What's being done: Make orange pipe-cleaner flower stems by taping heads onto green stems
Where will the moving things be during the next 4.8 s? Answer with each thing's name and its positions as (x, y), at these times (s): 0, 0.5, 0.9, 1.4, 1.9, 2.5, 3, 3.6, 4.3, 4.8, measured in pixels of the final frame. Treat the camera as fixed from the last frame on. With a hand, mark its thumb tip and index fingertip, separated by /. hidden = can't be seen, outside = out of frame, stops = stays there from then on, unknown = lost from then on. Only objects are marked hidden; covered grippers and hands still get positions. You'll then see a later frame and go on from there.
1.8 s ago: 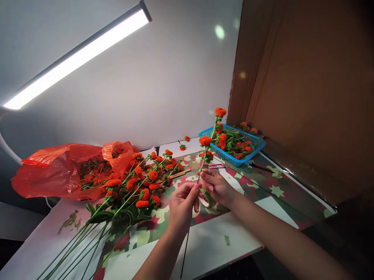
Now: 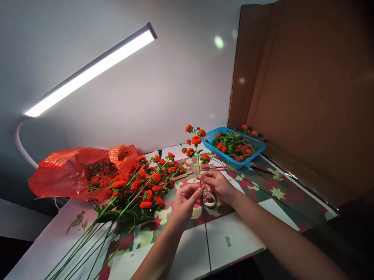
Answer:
green stem with orange flowers: (199, 168) (200, 169) (202, 168) (199, 166) (201, 165) (212, 158) (213, 153) (202, 160) (196, 167) (196, 167)
roll of floral tape: (209, 199) (210, 198) (209, 200) (211, 197) (210, 192) (219, 183) (218, 178) hidden hidden hidden
orange pipe-cleaner flower head: (189, 142) (189, 142) (189, 142) (189, 142) (189, 142) (189, 142) (192, 147) (197, 158) (194, 160) (193, 161)
left hand: (204, 189)/(206, 191) (204, 190)/(207, 192) (203, 190)/(206, 195) (202, 185)/(204, 188) (205, 183)/(204, 189) (184, 147)/(186, 144) (193, 140)/(190, 138) (197, 169)/(197, 173) (196, 178)/(195, 174) (198, 180)/(196, 175)
right hand: (199, 177)/(198, 181) (199, 178)/(200, 184) (200, 180)/(199, 186) (200, 175)/(198, 180) (199, 175)/(202, 180) (209, 164)/(212, 169) (209, 162)/(212, 168) (198, 170)/(203, 175) (194, 173)/(197, 177) (194, 173)/(194, 177)

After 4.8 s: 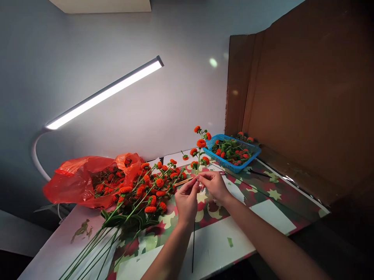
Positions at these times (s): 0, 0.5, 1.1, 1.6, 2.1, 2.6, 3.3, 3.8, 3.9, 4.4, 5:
roll of floral tape: hidden (206, 189) (206, 190) (210, 191) (210, 193) (207, 199) stops
orange pipe-cleaner flower head: (195, 165) (202, 164) (208, 158) (203, 164) (196, 164) (197, 163) (190, 170) (189, 172) (189, 172) (186, 176) (188, 172)
left hand: (200, 182)/(198, 178) (202, 184)/(202, 180) (198, 182)/(199, 188) (203, 183)/(203, 186) (202, 184)/(202, 185) (197, 184)/(199, 187) (195, 177)/(193, 173) (196, 180)/(195, 176) (195, 179)/(193, 176) (194, 178)/(191, 177) (194, 179)/(194, 178)
right hand: (196, 176)/(196, 180) (198, 177)/(201, 180) (198, 177)/(200, 182) (198, 175)/(202, 178) (197, 177)/(200, 182) (197, 178)/(197, 184) (197, 182)/(200, 188) stops

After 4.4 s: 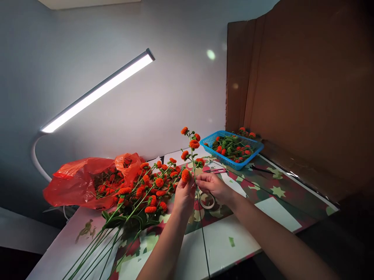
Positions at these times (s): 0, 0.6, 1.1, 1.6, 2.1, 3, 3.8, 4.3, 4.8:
green stem with orange flowers: (194, 171) (195, 171) (198, 173) (200, 173) (198, 173) (199, 177) (200, 172) (198, 171) (200, 174)
orange pipe-cleaner flower head: (185, 176) (187, 171) (203, 158) (206, 165) (201, 164) (201, 165) (207, 155) (203, 161) hidden
left hand: (193, 178)/(190, 176) (193, 179)/(194, 178) (197, 185)/(200, 189) (199, 183)/(200, 191) (198, 183)/(199, 190) (197, 186)/(199, 191) (196, 185)/(199, 193) (197, 183)/(199, 190) (204, 187)/(204, 190)

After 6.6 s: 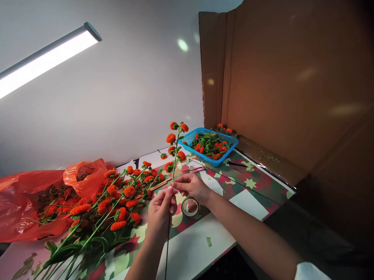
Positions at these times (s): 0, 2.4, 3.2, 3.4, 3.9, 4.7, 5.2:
green stem with orange flowers: (174, 173) (245, 172) (195, 170) (177, 178) (169, 182) (174, 178) (183, 173)
roll of floral tape: (190, 207) (231, 183) (211, 194) (193, 203) (189, 204) (191, 201) (192, 200)
green pipe-cleaner leaf: hidden hidden (172, 194) (170, 191) (164, 191) (170, 181) (180, 192)
left hand: (173, 190)/(176, 195) (207, 143)/(204, 148) (171, 181)/(171, 193) (166, 182)/(169, 190) (162, 184)/(163, 185) (172, 190)/(170, 190) (181, 196)/(182, 191)
right hand: (171, 185)/(174, 189) (234, 186)/(235, 188) (192, 182)/(199, 185) (175, 190)/(182, 191) (166, 193)/(172, 195) (171, 188)/(179, 190) (180, 182)/(188, 185)

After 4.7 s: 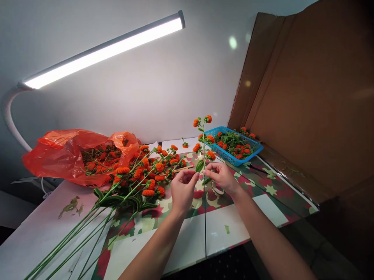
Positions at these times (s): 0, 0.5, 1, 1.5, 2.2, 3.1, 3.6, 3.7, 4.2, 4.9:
green stem with orange flowers: (204, 163) (214, 161) (213, 163) (209, 165) (207, 165) (212, 163) (213, 165) (215, 165) (206, 162) (207, 162)
roll of floral tape: (218, 187) (220, 187) (225, 187) (224, 189) hidden hidden (217, 194) (217, 197) (211, 195) (211, 197)
green pipe-cleaner leaf: (199, 166) (202, 179) (202, 175) (204, 166) (202, 167) (208, 170) (209, 172) (210, 173) (211, 169) (202, 165)
left hand: (200, 174)/(197, 174) (202, 183)/(203, 178) (202, 170)/(202, 173) (210, 179)/(206, 171) (208, 180)/(208, 176) (210, 183)/(208, 184) (210, 183)/(211, 189) (208, 186)/(210, 192) (210, 180)/(209, 185) (206, 179)/(206, 183)
right hand: (202, 171)/(206, 176) (212, 168)/(216, 173) (211, 170)/(215, 174) (207, 172)/(211, 177) (206, 173)/(207, 179) unknown

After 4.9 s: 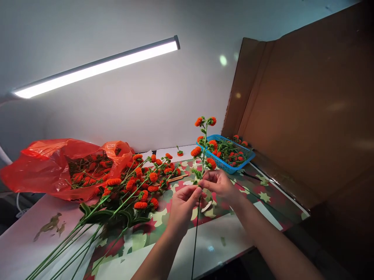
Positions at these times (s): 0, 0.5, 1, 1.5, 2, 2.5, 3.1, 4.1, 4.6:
green stem with orange flowers: (202, 171) (198, 172) (194, 168) (200, 169) (201, 171) (205, 169) (208, 169) (201, 167) (199, 165)
roll of floral tape: (206, 207) (206, 206) (205, 206) (209, 205) (207, 211) (212, 202) (217, 193) (210, 199) (209, 200)
green pipe-cleaner leaf: (198, 174) (196, 177) (197, 169) (195, 171) (200, 172) (207, 170) hidden hidden (205, 172)
green pipe-cleaner leaf: hidden hidden hidden hidden hidden (197, 183) (196, 176) (202, 172) (198, 170)
left hand: (201, 188)/(201, 192) (198, 189)/(201, 195) (196, 186)/(197, 189) (200, 186)/(201, 192) (196, 186)/(198, 193) (195, 185)/(195, 190) (194, 185)/(193, 187) (204, 189)/(203, 180) (199, 186)/(197, 176)
right hand: (198, 181)/(204, 188) (198, 184)/(198, 191) (195, 179)/(195, 187) (198, 181)/(200, 187) (198, 182)/(196, 188) (203, 179)/(210, 185) (205, 180)/(212, 184) (199, 181)/(203, 187) (198, 180)/(195, 186)

